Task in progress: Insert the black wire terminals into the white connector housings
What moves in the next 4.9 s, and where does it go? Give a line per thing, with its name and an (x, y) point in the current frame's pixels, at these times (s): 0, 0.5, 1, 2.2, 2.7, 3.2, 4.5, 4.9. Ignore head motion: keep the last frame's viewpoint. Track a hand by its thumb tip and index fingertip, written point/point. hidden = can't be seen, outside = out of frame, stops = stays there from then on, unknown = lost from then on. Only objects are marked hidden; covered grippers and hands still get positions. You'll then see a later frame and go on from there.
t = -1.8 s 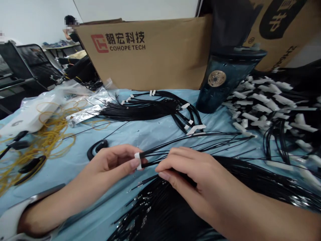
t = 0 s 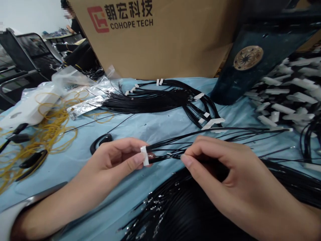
white connector housing with black wires: (144, 155) (145, 155) (145, 156) (149, 165) (151, 168) (151, 168) (154, 171) (154, 169)
few black wires with metal terminals: (180, 156) (177, 162) (177, 169) (170, 167) (165, 170) (165, 171) (161, 171) (165, 167)
left hand: (153, 161)/(154, 154) (151, 159)/(155, 152) (152, 160)/(154, 155) (156, 163)/(164, 161) (157, 168)/(167, 167) (155, 169)/(163, 170) (156, 170)/(166, 173) (160, 169)/(165, 172)
right hand: (187, 153)/(188, 174) (185, 158)/(189, 183) (184, 164)/(193, 189) (178, 165)/(184, 185) (172, 167)/(174, 185) (172, 167)/(175, 185) (167, 166)/(168, 180) (172, 164)/(173, 177)

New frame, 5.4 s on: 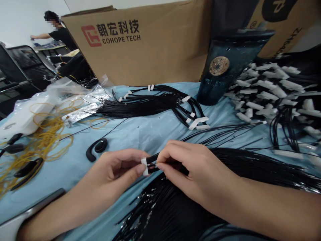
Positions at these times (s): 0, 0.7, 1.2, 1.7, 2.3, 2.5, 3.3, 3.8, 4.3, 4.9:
white connector housing with black wires: (145, 166) (147, 170) (143, 167) (137, 162) (143, 168) (146, 173) (144, 164) (148, 170) (145, 164) (147, 167)
few black wires with metal terminals: hidden hidden hidden (158, 165) (154, 167) (153, 170) (151, 167) (156, 173) (156, 167) (155, 170)
left hand: (151, 166)/(155, 167) (153, 172)/(156, 173) (156, 172)/(151, 164) (150, 163)/(145, 159) (155, 173)/(155, 167) (156, 178)/(156, 171) (151, 168)/(152, 164) (155, 174)/(157, 172) (154, 168)/(155, 164) (156, 170)/(157, 168)
right hand: (162, 161)/(163, 173) (159, 168)/(157, 178) (147, 213)/(158, 208) (164, 161)/(164, 173) (156, 167)/(159, 172) (159, 169)/(160, 176) (170, 167)/(155, 176) (165, 166)/(157, 173) (168, 162)/(158, 172) (167, 165)/(164, 180)

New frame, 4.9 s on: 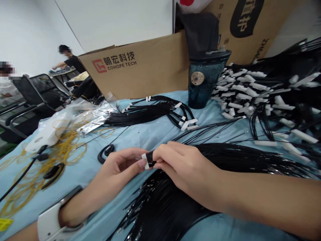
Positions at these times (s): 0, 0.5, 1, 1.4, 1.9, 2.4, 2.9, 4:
white connector housing with black wires: (145, 161) (146, 163) (144, 160) (104, 134) (134, 152) (137, 155) (139, 160) (138, 161)
left hand: (152, 162)/(154, 162) (151, 166)/(153, 164) (150, 161)/(151, 156) (112, 134)/(107, 123) (142, 152)/(139, 156) (144, 155)/(142, 159) (144, 161)/(145, 162) (147, 164)/(142, 164)
right hand: (162, 159)/(159, 170) (160, 161)/(157, 171) (152, 162)/(150, 160) (183, 120)/(181, 123) (201, 122)/(194, 111) (166, 198)/(166, 194) (147, 185)/(155, 188) (174, 151)/(174, 165)

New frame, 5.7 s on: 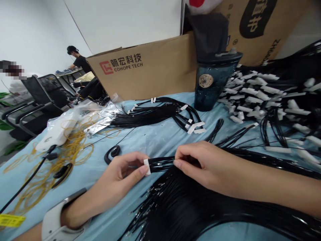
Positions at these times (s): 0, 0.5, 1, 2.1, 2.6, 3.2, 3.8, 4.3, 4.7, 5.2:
few black wires with metal terminals: (173, 161) (162, 160) (162, 161) (162, 163) stops
left hand: (154, 167)/(153, 170) (156, 169)/(152, 167) (155, 171)/(153, 165) (157, 173)/(155, 166) (158, 173)/(155, 166) (157, 170)/(154, 167) (154, 167)/(154, 165) (157, 173)/(156, 165) (158, 175)/(157, 164) (155, 171)/(156, 164)
right hand: (175, 161)/(186, 174) (165, 160)/(173, 171) (166, 160)/(174, 172) (165, 162)/(171, 171) (165, 162)/(176, 172) (167, 163)/(178, 174) (169, 170)/(178, 177) (169, 170)/(177, 176) (169, 167)/(177, 174) (169, 166)/(177, 173)

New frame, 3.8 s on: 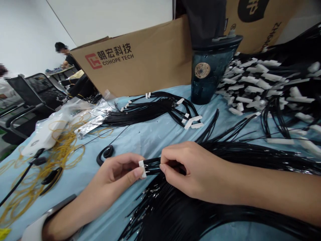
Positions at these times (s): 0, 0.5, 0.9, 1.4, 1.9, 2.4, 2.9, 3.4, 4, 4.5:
few black wires with metal terminals: (159, 165) (159, 166) (158, 165) (158, 165) (157, 165) (156, 166) (155, 167) (152, 171) hidden hidden
left hand: (148, 168)/(149, 166) (152, 174)/(150, 165) (153, 177)/(151, 165) (150, 173)/(150, 165) (150, 171)/(150, 164) (148, 169)/(149, 165) (148, 172)/(149, 166) unknown
right hand: (165, 170)/(174, 177) (165, 170)/(173, 177) (165, 167)/(173, 174) (165, 166)/(173, 173) (162, 166)/(172, 174) (160, 166)/(169, 174) (158, 165)/(165, 173) (157, 170)/(163, 179) (161, 189)/(168, 192) (163, 176)/(159, 186)

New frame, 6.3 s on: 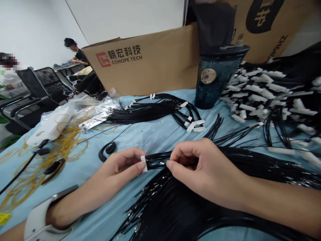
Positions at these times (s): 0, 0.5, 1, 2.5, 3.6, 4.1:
few black wires with metal terminals: (166, 163) (162, 165) (158, 167) (162, 165) (177, 163) (177, 162)
left hand: (150, 162)/(149, 164) (152, 167)/(151, 169) (153, 168)/(152, 169) (154, 172)/(152, 165) stops
right hand: (170, 165)/(177, 176) (166, 165)/(169, 175) (162, 166)/(162, 172) (168, 159)/(163, 173) (184, 160)/(190, 179) (182, 162)/(188, 179)

